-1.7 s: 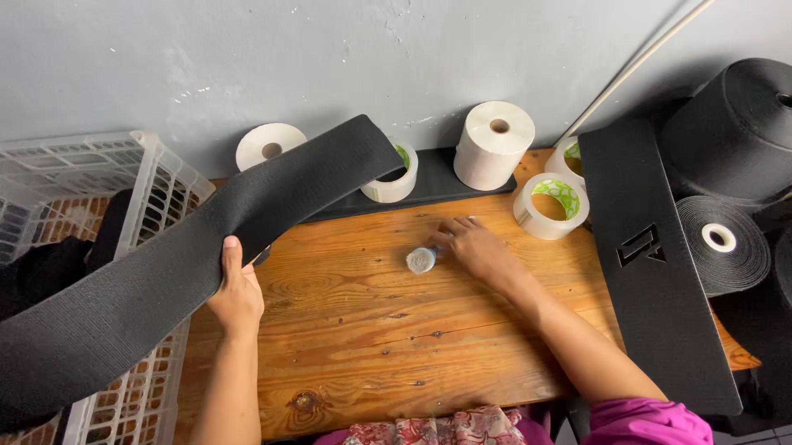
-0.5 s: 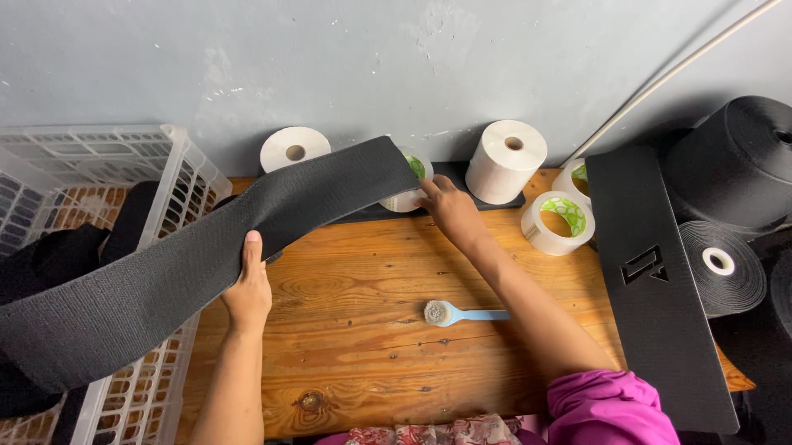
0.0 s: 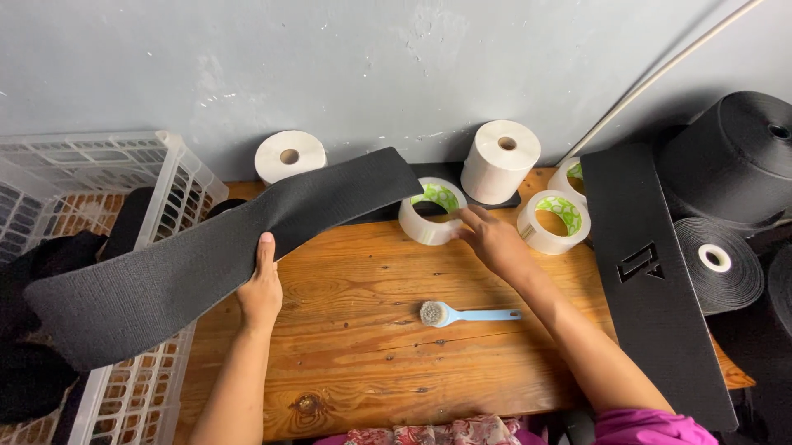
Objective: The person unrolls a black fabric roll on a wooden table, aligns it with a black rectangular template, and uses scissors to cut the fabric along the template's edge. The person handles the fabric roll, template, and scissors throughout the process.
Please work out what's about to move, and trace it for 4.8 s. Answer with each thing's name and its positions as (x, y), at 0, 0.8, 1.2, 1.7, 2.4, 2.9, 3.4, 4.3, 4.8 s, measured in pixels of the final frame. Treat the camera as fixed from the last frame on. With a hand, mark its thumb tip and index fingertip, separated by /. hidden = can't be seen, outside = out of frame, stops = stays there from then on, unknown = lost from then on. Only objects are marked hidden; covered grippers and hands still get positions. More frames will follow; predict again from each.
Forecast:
long black fabric strip: (229, 247) (317, 199) (330, 194) (374, 192) (371, 186) (370, 176) (338, 179) (419, 178) (441, 176)
clear tape roll with green core: (433, 211) (456, 266) stops
white label roll: (500, 162) (500, 162) (501, 159) (503, 159) (510, 156) (515, 155) (519, 156) (549, 148) (592, 118)
left hand: (264, 229)/(266, 235) (341, 201)/(331, 191) (345, 203)/(343, 188) (361, 204)/(358, 171) (359, 187)/(347, 184) (364, 179)/(351, 168) (355, 193)/(352, 183) (398, 193)/(396, 169) (412, 190)/(416, 152)
right hand: (454, 233)/(451, 219) (508, 189)/(528, 145) (486, 172)/(509, 138) (487, 173)/(511, 139) (501, 165)/(526, 137) (511, 160)/(535, 135) (516, 156)/(540, 133) (546, 151)/(570, 133) (575, 144)/(618, 118)

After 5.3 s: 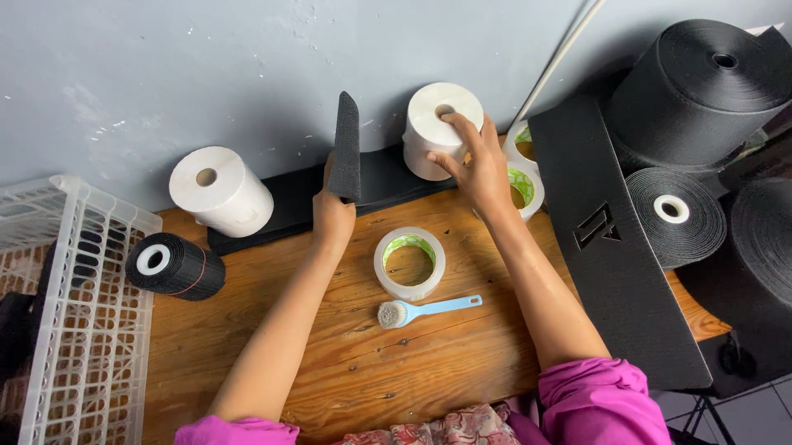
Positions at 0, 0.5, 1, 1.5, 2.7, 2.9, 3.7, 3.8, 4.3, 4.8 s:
long black fabric strip: (365, 177) (313, 166) (270, 182) (250, 208) (299, 205) (298, 206) (306, 201) stops
white label roll: (442, 131) (440, 140) (435, 145) (427, 146) stops
white label roll: (220, 192) (220, 192) (220, 192) (220, 192) (220, 192) (220, 192) (135, 225) (136, 224) (82, 213) (31, 202)
left hand: (344, 185)/(333, 151) (339, 180)/(327, 170) (241, 170)/(197, 155) (230, 190)/(224, 164) (246, 204)/(216, 159) (256, 216)/(214, 159) (244, 211)/(164, 151) (237, 211)/(172, 161) (181, 200)/(71, 151) (150, 198)/outside
right hand: (424, 154)/(444, 113) (422, 163)/(440, 121) (414, 163)/(433, 121) (401, 168)/(427, 123) (295, 218)/(279, 182) (289, 219)/(282, 189) (269, 214)/(269, 180) (271, 214)/(269, 182) (269, 214)/(261, 180) (267, 228)/(253, 201)

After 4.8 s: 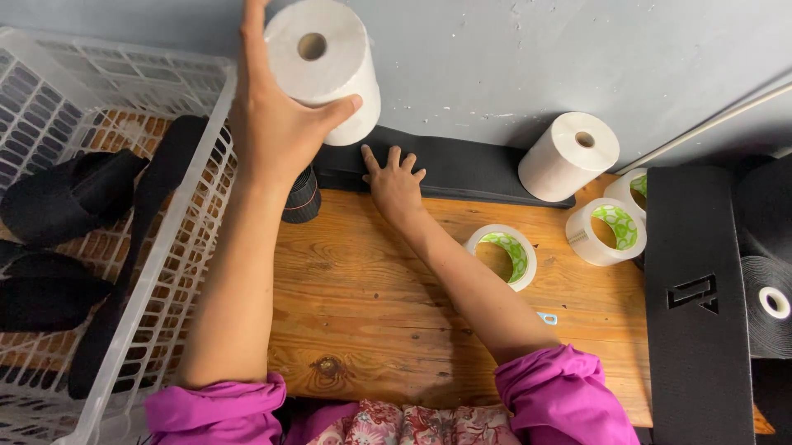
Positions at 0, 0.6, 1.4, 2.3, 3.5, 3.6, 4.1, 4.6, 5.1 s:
long black fabric strip: (433, 163) (438, 163) (456, 169) stops
small light blue brush: (546, 319) (546, 319) (546, 319) (546, 319) (516, 325) (518, 324) (513, 304) (501, 314) (477, 308)
white label roll: (325, 72) (358, 110) (357, 131) stops
left hand: (351, 108)/outside (380, 124)/(331, 47) (385, 166)/(343, 83) (480, 190)/(491, 167) (426, 244)/(437, 217) (421, 244)/(436, 220) (421, 244)/(438, 228) (422, 237)/(428, 227) (414, 233)/(424, 216)
right hand: (366, 176)/(365, 146) (405, 176)/(390, 178) (440, 153)/(422, 120) (557, 172)/(595, 139) (508, 322)/(512, 308) (507, 325)/(512, 307) (500, 299)/(511, 290) (490, 304)/(495, 296) (472, 300)/(476, 292)

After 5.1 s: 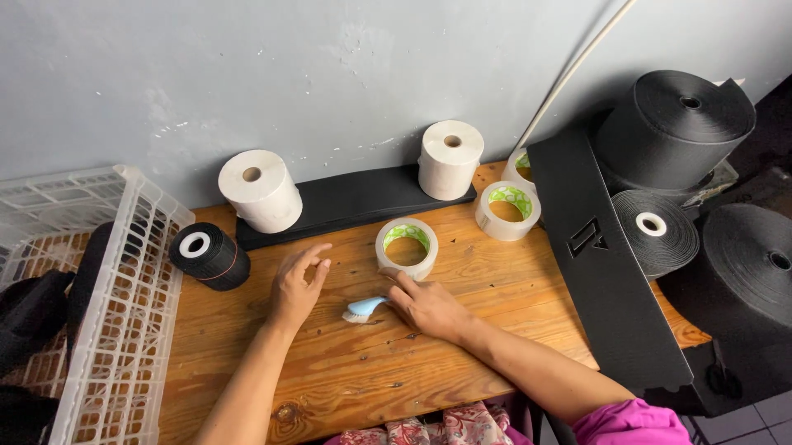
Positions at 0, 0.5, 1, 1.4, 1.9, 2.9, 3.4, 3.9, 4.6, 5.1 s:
small light blue brush: (371, 305) (378, 275) (369, 293) (366, 293) (376, 280) (373, 270) (359, 268) (381, 282) (377, 271) (399, 257)
clear tape roll with green core: (406, 248) (405, 243) (405, 244) (405, 244) (405, 244) (405, 244) (405, 244) (405, 244) (419, 238) (438, 236)
small black fabric roll: (210, 256) (210, 256) (210, 256) (210, 256) (210, 256) (210, 256) (241, 269) (254, 269) stops
white plastic basket: (74, 303) (74, 303) (74, 303) (74, 303) (47, 330) (27, 360) stops
red rubber band: (229, 267) (229, 267) (229, 267) (229, 267) (229, 267) (246, 258) (255, 254) (264, 254) stops
left hand: (328, 261)/(330, 243) (325, 261)/(329, 245) (283, 254)/(289, 234) (75, 140)/(70, 121) (138, 260)/(110, 231) (235, 257)/(166, 217) (245, 279)/(158, 246) (238, 273)/(179, 244) (236, 270)/(193, 244) (240, 268)/(197, 241)
right hand: (392, 304)/(394, 296) (408, 283)/(396, 270) (392, 299)/(388, 291) (400, 298)/(385, 287) (406, 293)/(393, 276) (402, 296)/(379, 278) (368, 287)/(360, 259) (413, 266)/(407, 240) (411, 274)/(415, 263) (428, 265)/(437, 256)

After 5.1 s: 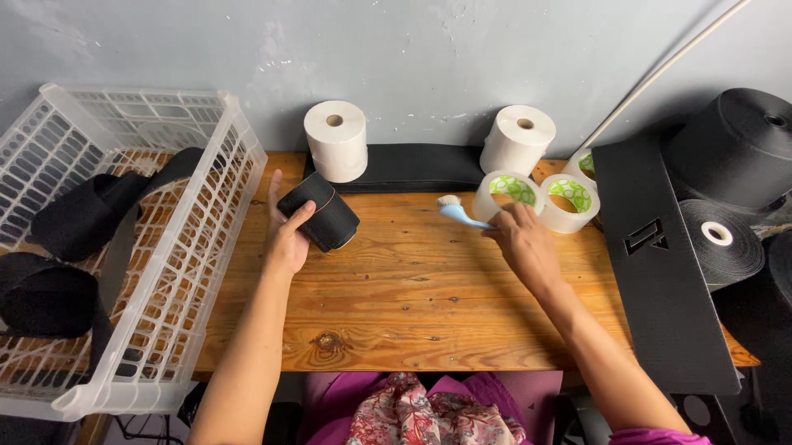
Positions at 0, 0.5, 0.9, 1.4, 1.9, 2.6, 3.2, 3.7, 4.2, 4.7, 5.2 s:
small light blue brush: (463, 216) (530, 192) (519, 205) (545, 222) (580, 242) stops
clear tape roll with green core: (509, 199) (576, 188) stops
small black fabric roll: (318, 211) (319, 214) (318, 211) (343, 211) (379, 216) (388, 227) (384, 223) (397, 238) (393, 234) (395, 248) (387, 238)
red rubber band: (325, 204) (326, 205) (326, 204) (343, 199) (384, 209) (395, 218) (392, 216) (428, 218) (465, 220) (502, 223) (502, 223)
left hand: (312, 202)/(277, 172) (314, 204)/(277, 173) (311, 200)/(277, 173) (321, 187)/(328, 183) (368, 183)/(366, 173) (395, 230)/(387, 198) (387, 233)/(375, 180) (396, 263)/(391, 201) (391, 251)/(388, 200) (393, 244)/(389, 196) (365, 226)/(374, 184)
right hand: (486, 234)/(496, 226) (547, 213)/(558, 206) (541, 221)/(553, 215) (558, 245)/(558, 227) (436, 223)/(436, 211) (414, 220)/(418, 222) (417, 230)/(420, 214) (476, 173)/(486, 174) (524, 204)/(535, 194) (393, 250)/(393, 222) (437, 205)/(427, 199)

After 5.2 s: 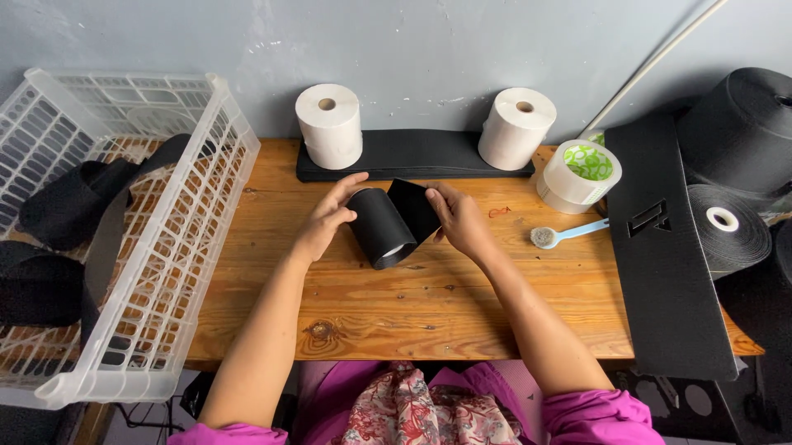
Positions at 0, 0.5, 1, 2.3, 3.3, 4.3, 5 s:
small light blue brush: (564, 234) (564, 234) (564, 234) (564, 234) (564, 234) (559, 229) (547, 227)
small black fabric roll: (381, 227) (334, 233) (263, 235) (282, 225) (295, 220) stops
left hand: (358, 215)/(367, 172) (346, 205)/(344, 166) (325, 241)/(333, 203) (369, 205)/(361, 180) (387, 213)/(382, 203) (380, 215)/(378, 208) (379, 210)/(378, 196)
right hand: (433, 193)/(423, 187) (479, 165)/(468, 147) (495, 210)/(477, 172) (484, 219)/(473, 190) (475, 200)/(472, 196) (596, 252)/(596, 243) (589, 231)/(593, 228)

